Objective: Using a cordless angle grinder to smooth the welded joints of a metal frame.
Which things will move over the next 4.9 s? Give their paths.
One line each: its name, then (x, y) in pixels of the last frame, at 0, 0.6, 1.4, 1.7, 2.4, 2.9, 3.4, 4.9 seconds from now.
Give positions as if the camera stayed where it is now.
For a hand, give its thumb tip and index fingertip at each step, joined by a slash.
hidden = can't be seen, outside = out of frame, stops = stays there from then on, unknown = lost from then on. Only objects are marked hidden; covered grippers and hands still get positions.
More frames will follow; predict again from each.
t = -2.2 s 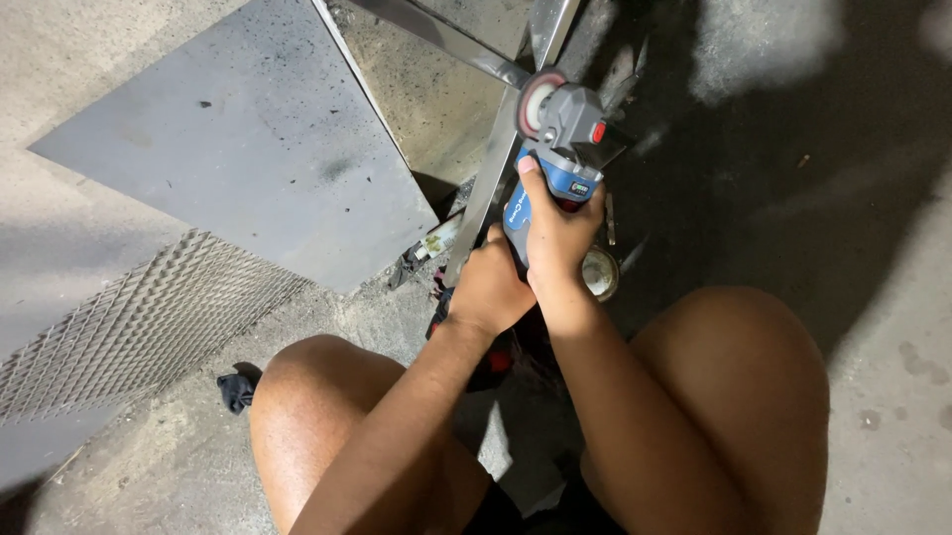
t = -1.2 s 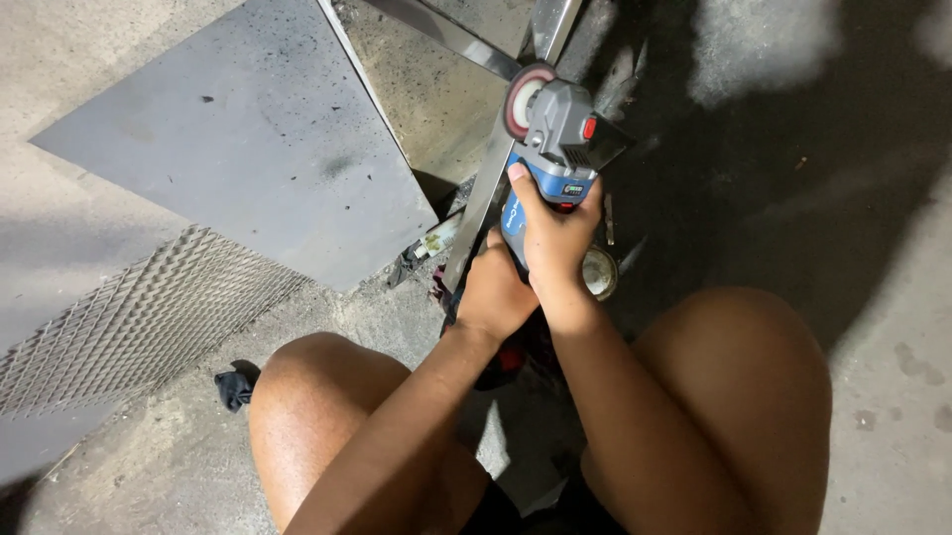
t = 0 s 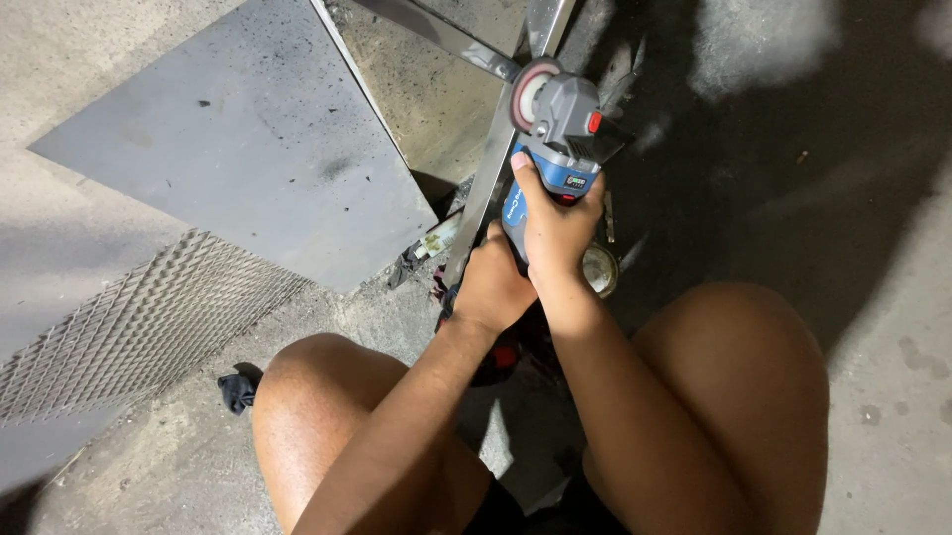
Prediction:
blue and grey cordless angle grinder: (540, 187) (543, 186) (542, 182) (536, 179) (527, 175) (526, 177) (508, 177) (495, 168)
left hand: (540, 265)/(499, 229) (540, 265)/(503, 227) (536, 263)/(500, 227) (542, 259)/(499, 232) (547, 261)/(493, 228) (553, 258)/(484, 226) (547, 252)/(474, 220) (538, 257)/(462, 216)
right hand: (507, 153)/(557, 152) (509, 153)/(563, 151) (509, 152)/(563, 152) (500, 151)/(558, 143) (476, 158)/(547, 144) (481, 162)/(545, 152) (453, 168)/(520, 144) (432, 157)/(506, 130)

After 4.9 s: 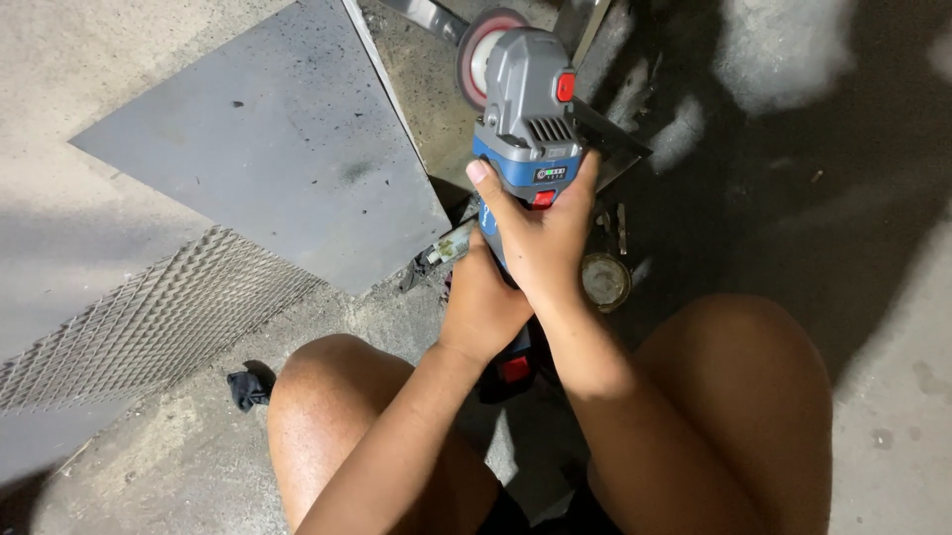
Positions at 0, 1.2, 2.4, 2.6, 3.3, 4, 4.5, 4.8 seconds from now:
blue and grey cordless angle grinder: (521, 181) (533, 186) (514, 187) (521, 192) (504, 191) (502, 190) (516, 187) (511, 185)
left hand: (559, 270)/(483, 227) (553, 275)/(500, 228) (545, 272)/(488, 238) (542, 276)/(484, 232) (547, 264)/(493, 240) (545, 265)/(491, 237) (532, 281)/(482, 236) (534, 275)/(485, 235)
right hand: (462, 170)/(534, 146) (487, 169)/(513, 162) (463, 183)/(491, 166) (472, 186)/(510, 170) (453, 193)/(468, 177) (450, 191)/(483, 161) (473, 180)/(498, 170) (459, 178)/(488, 166)

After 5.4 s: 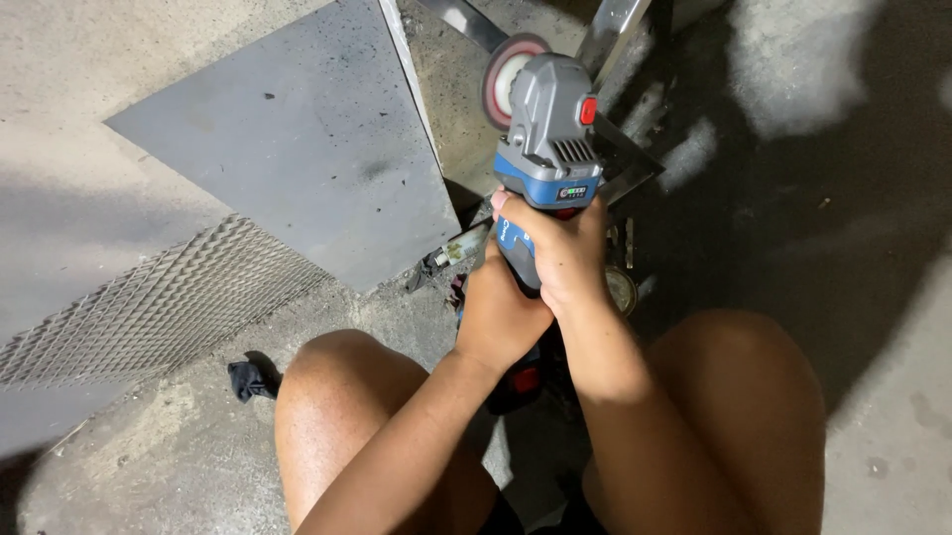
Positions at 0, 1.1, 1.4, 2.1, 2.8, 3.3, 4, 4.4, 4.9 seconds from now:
blue and grey cordless angle grinder: (540, 195) (540, 196) (542, 190) (545, 193) (527, 182) (515, 173) (544, 187) (517, 176) (513, 185)
left hand: (561, 280)/(505, 235) (550, 286)/(496, 240) (557, 280)/(499, 227) (551, 289)/(500, 242) (539, 281)/(483, 227) (538, 271)/(476, 222) (542, 286)/(495, 241) (547, 271)/(482, 222) (546, 277)/(495, 232)
right hand: (485, 192)/(513, 172) (497, 187)/(527, 178) (495, 183)/(522, 170) (505, 179)/(530, 177) (482, 169)/(510, 168) (460, 176)/(504, 147) (512, 162)/(536, 165) (462, 176)/(502, 145) (459, 185)/(496, 152)

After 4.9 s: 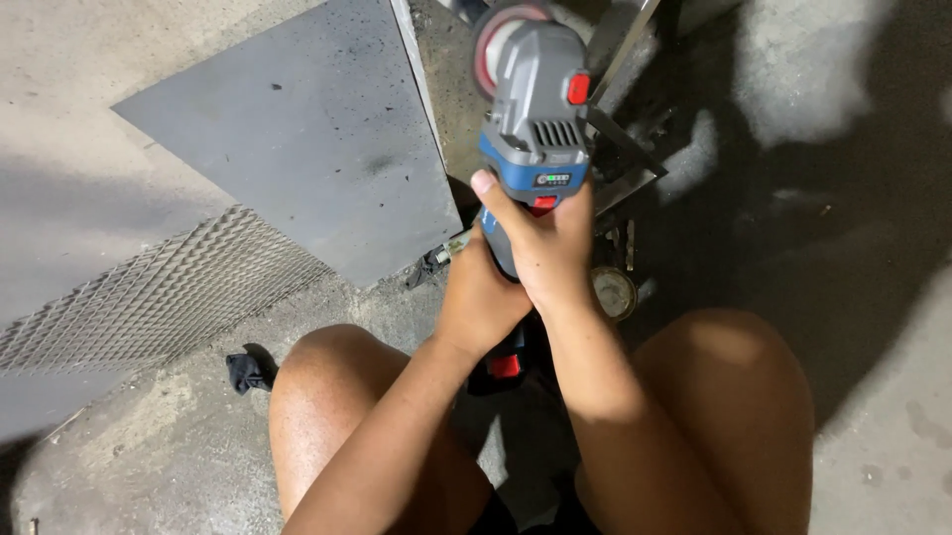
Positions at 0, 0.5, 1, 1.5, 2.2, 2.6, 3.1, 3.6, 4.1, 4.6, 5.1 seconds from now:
blue and grey cordless angle grinder: (525, 183) (506, 180) (499, 181) (541, 194) (538, 184) (548, 191) (540, 183) (496, 172) (499, 172) (522, 179) (530, 186)
left hand: (555, 275)/(504, 229) (561, 266)/(508, 221) (558, 268)/(503, 222) (576, 265)/(520, 222) (567, 268)/(511, 230) (556, 277)/(505, 233) (555, 274)/(502, 229) (538, 266)/(478, 225) (536, 270)/(475, 223) (544, 278)/(487, 229) (545, 276)/(486, 232)
right hand: (474, 181)/(511, 150) (441, 191)/(517, 123) (432, 197)/(511, 123) (480, 197)/(550, 158) (480, 182)/(530, 149) (498, 184)/(540, 162) (485, 175)/(527, 153) (422, 188)/(479, 125) (428, 186)/(472, 130) (465, 180)/(505, 148) (478, 176)/(518, 158)

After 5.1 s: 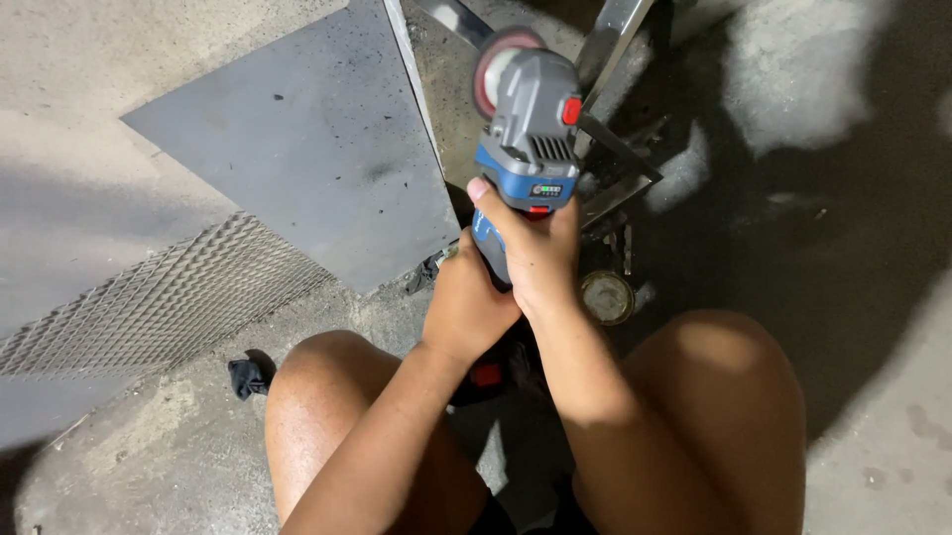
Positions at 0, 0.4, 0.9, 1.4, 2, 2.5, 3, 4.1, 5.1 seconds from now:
blue and grey cordless angle grinder: (519, 190) (544, 204) (552, 211) (548, 207) (551, 207) (559, 213) (551, 204) (555, 208) (566, 210)
left hand: (536, 278)/(479, 237) (524, 287)/(493, 242) (528, 285)/(503, 245) (536, 282)/(502, 241) (537, 283)/(506, 240) (538, 285)/(505, 242) (545, 283)/(506, 241) (526, 285)/(505, 243) (534, 283)/(513, 244)
right hand: (466, 182)/(506, 164) (519, 184)/(547, 188) (532, 190)/(560, 194) (518, 192)/(557, 191) (526, 184)/(558, 185) (540, 190)/(566, 190) (523, 188)/(563, 179) (532, 178)/(553, 185) (558, 177)/(564, 190)

